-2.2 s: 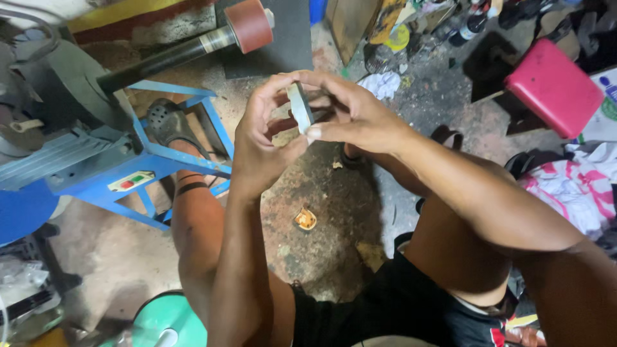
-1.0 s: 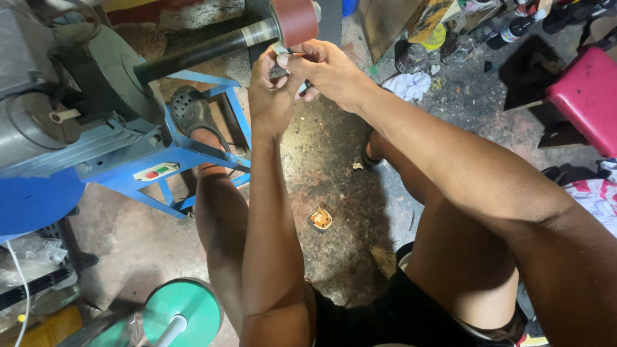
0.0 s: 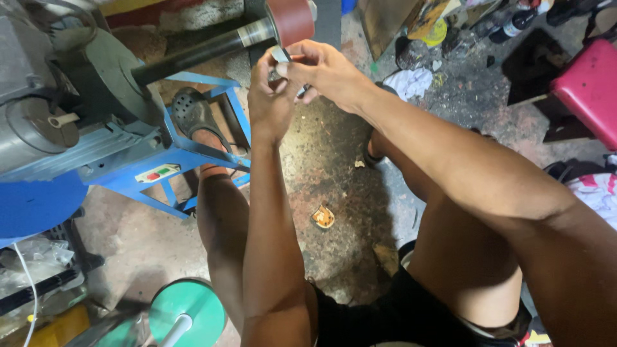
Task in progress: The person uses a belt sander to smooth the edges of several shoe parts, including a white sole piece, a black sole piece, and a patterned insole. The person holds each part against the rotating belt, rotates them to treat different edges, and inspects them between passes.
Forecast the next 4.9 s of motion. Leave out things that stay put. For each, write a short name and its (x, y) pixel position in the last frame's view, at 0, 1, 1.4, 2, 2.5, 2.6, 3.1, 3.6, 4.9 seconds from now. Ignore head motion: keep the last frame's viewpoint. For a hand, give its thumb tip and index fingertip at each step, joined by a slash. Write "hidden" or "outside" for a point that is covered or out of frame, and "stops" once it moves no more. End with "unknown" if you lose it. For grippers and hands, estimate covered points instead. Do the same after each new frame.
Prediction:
black and white rubber heel piece: (284, 61) (286, 60) (289, 61) (294, 71) (293, 72) (293, 72) (293, 69) (291, 68) (288, 62)
left hand: (304, 69)/(276, 49) (309, 72)/(276, 43) (311, 77)/(279, 41) (315, 90)/(284, 47) (315, 89)/(284, 48) (315, 90)/(284, 49) (308, 86)/(285, 47) (297, 79)/(265, 42) (283, 66)/(274, 45)
right hand: (283, 67)/(279, 60) (287, 70)/(281, 53) (290, 73)/(284, 53) (305, 69)/(287, 53) (302, 65)/(285, 55) (301, 61)/(284, 54) (290, 86)/(280, 69) (295, 92)/(281, 59) (296, 67)/(286, 57)

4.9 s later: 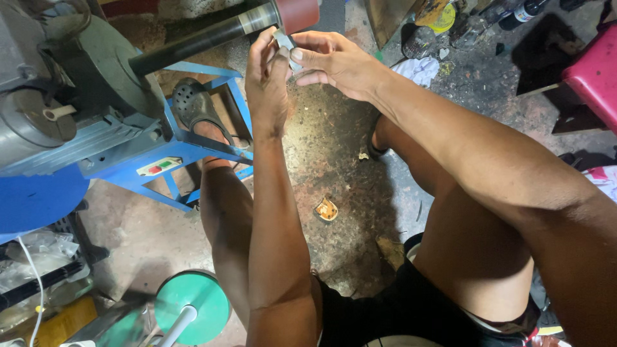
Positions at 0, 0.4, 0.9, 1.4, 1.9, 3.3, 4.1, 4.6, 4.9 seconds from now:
left hand: (282, 52)/(273, 30) (278, 50)/(274, 36) (277, 45)/(276, 34) (284, 52)/(275, 28) (292, 60)/(277, 30) (277, 46)/(273, 29) (281, 48)/(273, 26) (287, 54)/(275, 29) (292, 64)/(267, 36)
right hand: (296, 54)/(285, 43) (293, 54)/(282, 48) (291, 47)/(283, 44) (298, 54)/(287, 41) (301, 60)/(289, 39) (292, 56)/(282, 52) (294, 57)/(283, 46) (298, 67)/(284, 43) (302, 44)/(283, 40)

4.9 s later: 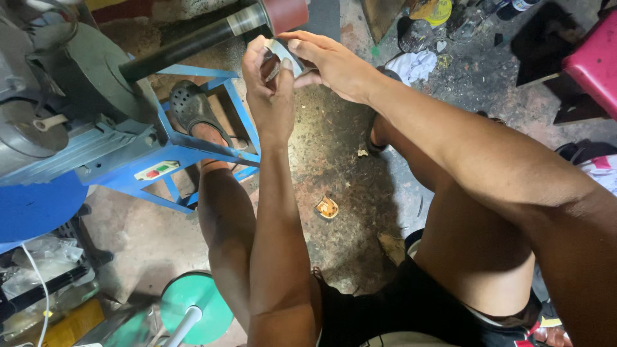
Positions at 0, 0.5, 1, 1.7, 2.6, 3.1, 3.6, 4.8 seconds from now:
left hand: (285, 66)/(260, 38) (296, 63)/(251, 35) (275, 50)/(269, 37) (273, 44)/(270, 31) (265, 43)/(271, 32) (268, 44)/(269, 31) (275, 49)/(273, 31) (298, 59)/(278, 38)
right hand: (295, 45)/(276, 41) (297, 46)/(277, 42) (286, 60)/(276, 49) (287, 57)/(277, 30) (283, 54)/(272, 45) (285, 57)/(274, 32) (290, 62)/(277, 32) (299, 46)/(281, 40)

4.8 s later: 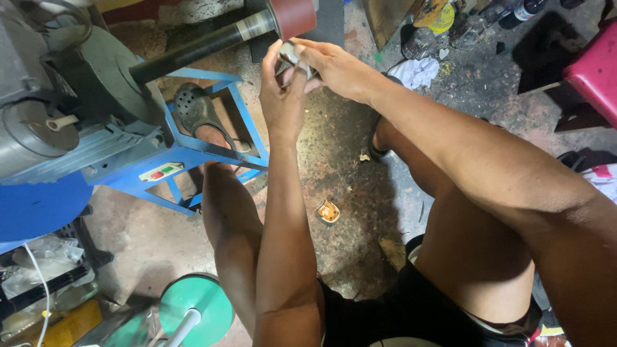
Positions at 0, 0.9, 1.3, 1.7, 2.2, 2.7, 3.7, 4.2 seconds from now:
left hand: (301, 64)/(280, 43) (276, 52)/(269, 35) (281, 54)/(270, 34) (284, 59)/(271, 35) (290, 66)/(273, 36) (307, 73)/(270, 40) (317, 80)/(269, 43) (308, 65)/(270, 37)
right hand: (301, 52)/(283, 45) (288, 51)/(273, 45) (294, 54)/(277, 46) (297, 58)/(280, 46) (301, 60)/(281, 40) (305, 55)/(284, 45) (292, 60)/(280, 48) (286, 67)/(277, 60)

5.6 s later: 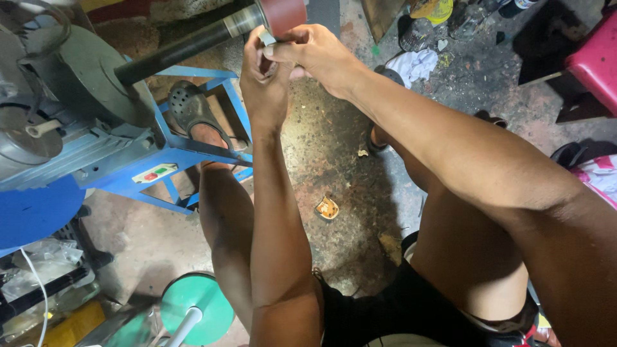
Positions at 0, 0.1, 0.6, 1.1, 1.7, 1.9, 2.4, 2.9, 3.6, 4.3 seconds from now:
black and white rubber heel piece: (269, 44) (269, 44) (274, 46) (279, 48) (318, 94) (362, 157) (456, 282) (500, 342) (452, 302) (303, 138)
left hand: (294, 50)/(264, 25) (293, 49)/(268, 24) (301, 59)/(266, 27) (311, 68)/(266, 26) (349, 119)/(288, 55) (384, 186)/(327, 112) (468, 299)/(441, 249) (470, 323)/(498, 326) (474, 312)/(437, 272) (333, 159)/(274, 111)
right hand: (272, 55)/(268, 51) (271, 53)/(266, 51) (278, 59)/(271, 50) (283, 67)/(276, 43) (336, 136)/(313, 65) (396, 197)/(366, 117) (480, 340)/(472, 243) outside/(516, 308) outside/(443, 267) (314, 155)/(299, 127)

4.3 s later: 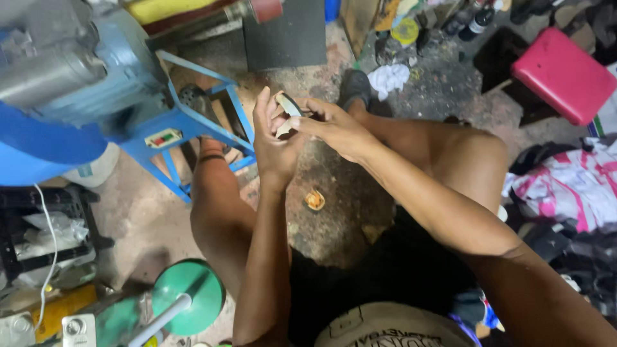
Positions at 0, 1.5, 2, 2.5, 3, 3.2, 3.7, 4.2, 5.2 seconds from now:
black and white rubber heel piece: (287, 110) (267, 66) (333, 146) (347, 158) (351, 154) (354, 148) (345, 155) (336, 164) (324, 139)
left hand: (311, 127)/(265, 88) (273, 74)/(266, 50) (306, 131)/(345, 127) (302, 139)/(350, 154) (309, 137)/(351, 160) (312, 139)/(326, 134) (358, 167)/(323, 130) (330, 170)/(320, 133) (304, 128)/(314, 111)
right hand: (295, 123)/(285, 104) (295, 61)/(283, 53) (357, 152)/(361, 128) (372, 174)/(370, 154) (371, 169)/(368, 149) (374, 164)/(371, 143) (356, 175)/(369, 157) (340, 188)/(354, 167) (331, 157)/(314, 121)

